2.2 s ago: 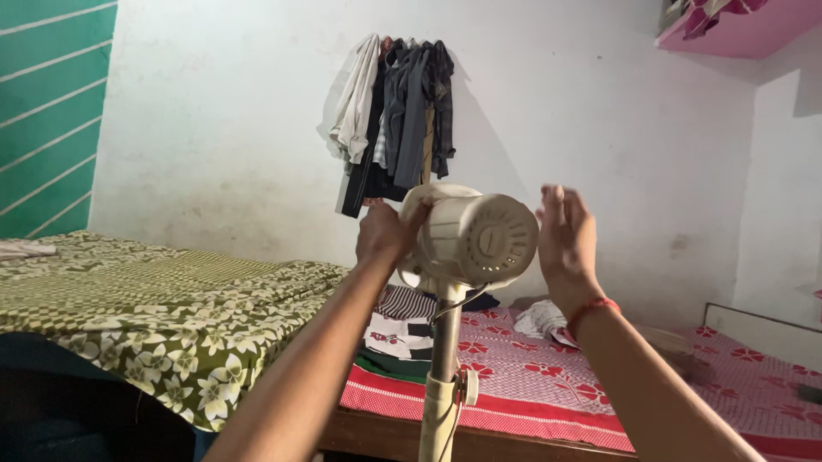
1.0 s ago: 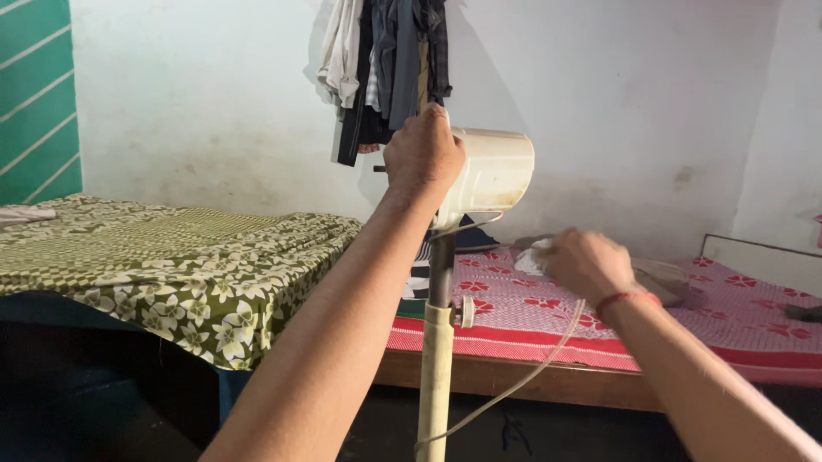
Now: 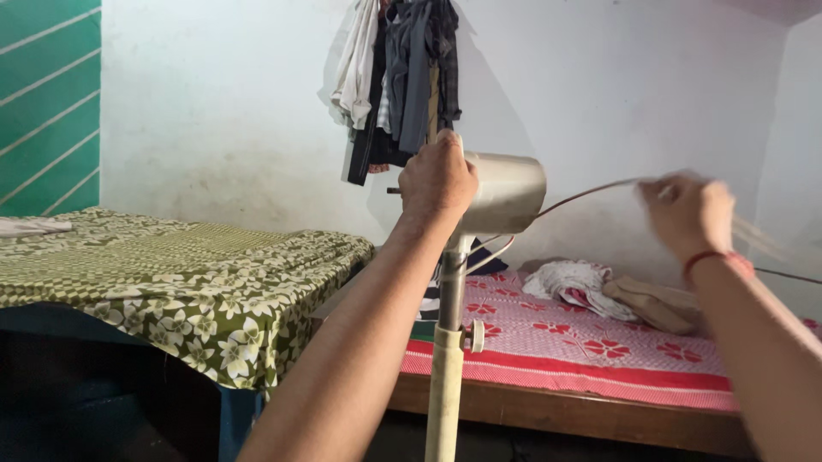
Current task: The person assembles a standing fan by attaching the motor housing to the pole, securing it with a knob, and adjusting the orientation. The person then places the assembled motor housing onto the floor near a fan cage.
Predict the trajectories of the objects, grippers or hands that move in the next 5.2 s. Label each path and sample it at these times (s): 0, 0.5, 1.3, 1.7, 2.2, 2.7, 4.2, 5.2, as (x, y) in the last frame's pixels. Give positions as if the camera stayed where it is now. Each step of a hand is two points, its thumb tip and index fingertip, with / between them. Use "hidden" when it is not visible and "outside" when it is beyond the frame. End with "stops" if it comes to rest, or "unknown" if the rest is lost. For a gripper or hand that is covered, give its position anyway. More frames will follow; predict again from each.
cream fan motor housing: (488, 193) (488, 187) (467, 193) (463, 194) (465, 190) (457, 190) (462, 185) (467, 190)
white power cord with green plug: (649, 182) (479, 315) (432, 311) stops
left hand: (463, 161)/(451, 152) (467, 156)/(456, 151) (479, 166)/(481, 172) (419, 180)/(408, 193) (475, 200)/(436, 189) (480, 205)/(459, 187) (466, 144)/(405, 171) (433, 144)/(423, 186)
right hand: (647, 188)/(658, 195) (471, 302)/(461, 297) (468, 140)/(475, 157) (501, 155)/(489, 161) (515, 156)/(507, 137) (434, 153)/(469, 166) (432, 212)/(470, 153) (499, 192)/(482, 155)

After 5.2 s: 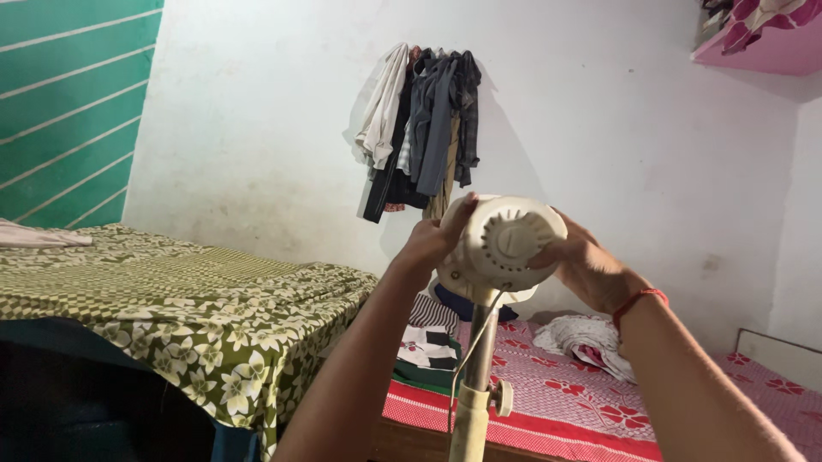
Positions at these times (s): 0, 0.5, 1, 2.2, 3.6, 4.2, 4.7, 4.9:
cream fan motor housing: (498, 246) (514, 243) (509, 246) (495, 244) (492, 243) (481, 238) stops
white power cord with green plug: (455, 379) (455, 379) (455, 379) (455, 379) (455, 379) (463, 314) (400, 277) (383, 306)
left hand: (468, 201)/(452, 237) (488, 207)/(468, 194) (493, 215)/(481, 204) (449, 229)/(454, 232) (499, 227)/(481, 233) (463, 318)/(466, 327) (402, 239)/(395, 245) (391, 290)/(387, 287)
right hand: (534, 255)/(515, 214) (579, 232)/(563, 229) (526, 231)/(548, 211) (537, 258)/(520, 222) (467, 262)/(495, 233) (481, 265)/(541, 215) stops

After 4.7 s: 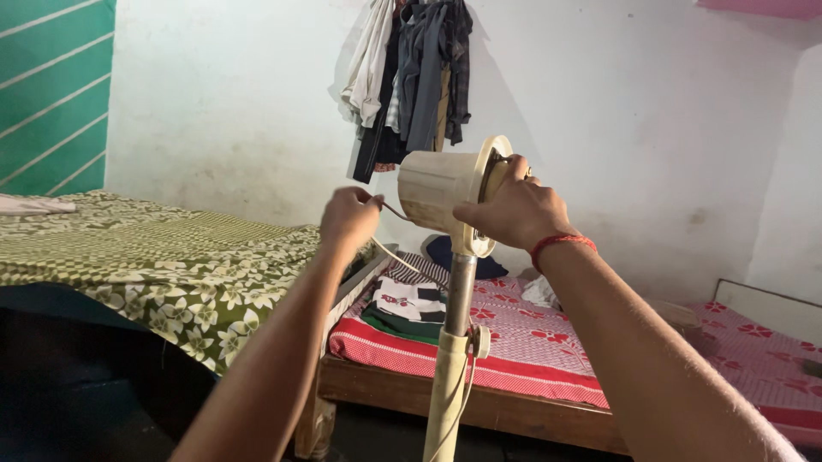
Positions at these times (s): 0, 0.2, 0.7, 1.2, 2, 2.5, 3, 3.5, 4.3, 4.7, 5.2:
cream fan motor housing: (457, 191) (457, 191) (456, 191) (459, 193) (453, 203) (455, 213) (455, 197) (462, 188) (458, 190) (458, 183) (458, 194)
white power cord with green plug: (371, 231) (354, 261) (381, 334) (352, 277) outside (337, 349) (267, 249) (430, 376) (492, 358) (423, 352) (405, 325)
left hand: (377, 200)/(371, 206) (366, 251)/(362, 248) (385, 331)/(372, 327) (344, 241)/(353, 262) outside (324, 291)/(330, 310) (322, 149)/(324, 164) (486, 306)/(466, 330) (532, 304)/(515, 285) (474, 240)/(453, 254) (389, 172)/(373, 185)
right hand: (459, 217)/(518, 165) (457, 216)/(518, 163) (463, 215)/(521, 164) (466, 217)/(525, 161) (467, 215)/(500, 194) (470, 212)/(489, 216) (470, 217)/(521, 178) (473, 212)/(537, 148) (467, 214)/(532, 151) (465, 210)/(523, 154) (470, 220)/(514, 165)

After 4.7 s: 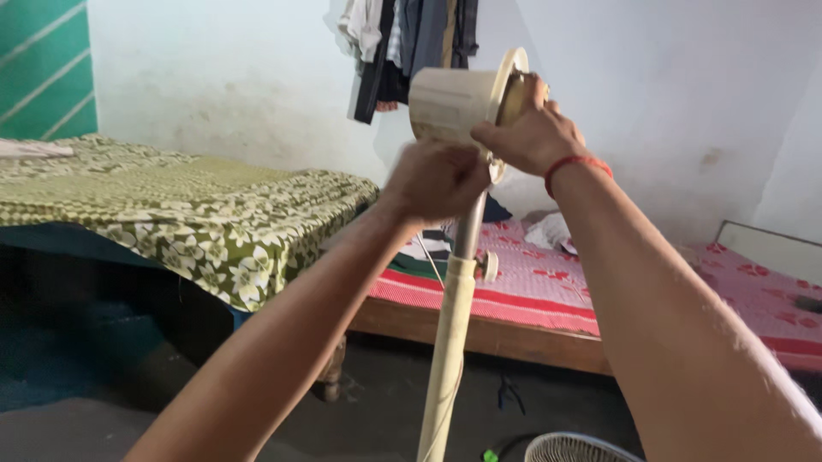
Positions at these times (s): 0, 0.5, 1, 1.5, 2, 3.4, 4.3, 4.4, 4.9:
cream fan motor housing: (467, 109) (467, 122) (472, 128) (475, 127) (476, 139) (480, 124) (486, 133) (486, 129) (493, 133)
white power cord with green plug: (434, 267) (467, 248) stops
left hand: (484, 165)/(462, 182) (394, 101)/(378, 119) (403, 82)/(417, 106) (392, 78)/(430, 106) (412, 96)/(439, 131) (467, 125)/(446, 121) (442, 156)/(468, 184) (443, 153)/(474, 180) (458, 161)/(466, 185)
right hand: (475, 137)/(536, 76) (480, 148)/(526, 90) (517, 142)/(498, 122) (525, 153)/(505, 132) (521, 155)/(516, 153) (475, 155)/(508, 94) (456, 133)/(510, 96) (456, 137)/(513, 90) (469, 125)/(519, 94)

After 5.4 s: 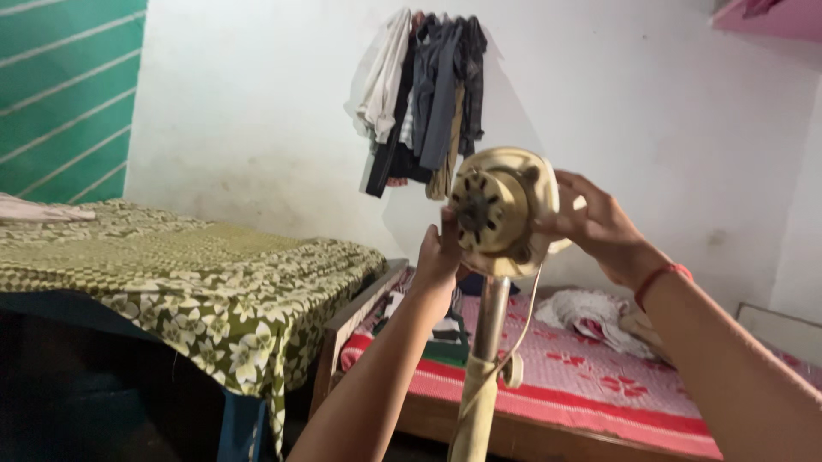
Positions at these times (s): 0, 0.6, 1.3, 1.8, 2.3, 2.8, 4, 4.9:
white power cord with green plug: (496, 368) (496, 368) (507, 404) (512, 402) (734, 460) outside (655, 313) (424, 317)
left hand: (444, 204)/(472, 221) (526, 205)/(452, 186) (526, 203)/(464, 183) (529, 204)/(462, 183) (526, 203)/(463, 181) (518, 212)/(465, 186) (516, 202)/(452, 179) (493, 193)/(470, 202)
right hand: (535, 226)/(535, 180) (561, 224)/(555, 213) (473, 391)/(496, 404) (484, 390)/(497, 397) (660, 387)/(636, 381) outside (602, 269)/(590, 263) (461, 241)/(545, 178)

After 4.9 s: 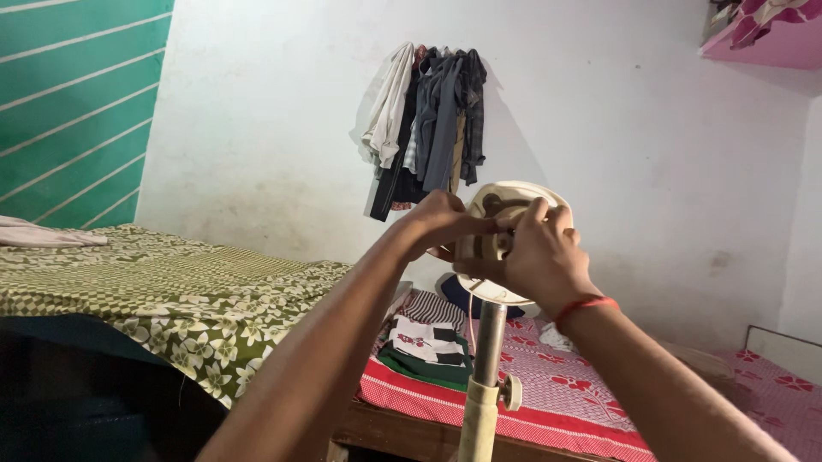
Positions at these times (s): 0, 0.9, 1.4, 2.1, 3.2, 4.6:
cream fan motor housing: (506, 241) (491, 234) (508, 236) (509, 233) (518, 238) (502, 242)
white power cord with green plug: (471, 336) (471, 336) (471, 336) (471, 336) (471, 336) (778, 249)
left hand: (493, 229)/(471, 235) (491, 213)/(435, 185) (516, 238)/(431, 199) (535, 241)/(437, 202) (464, 215)/(451, 225) (465, 211)/(458, 229)
right hand: (462, 275)/(544, 213) (517, 270)/(520, 249) (549, 256)/(542, 244) (538, 219)/(557, 184) (568, 237)/(551, 201) (787, 256)/(781, 244)

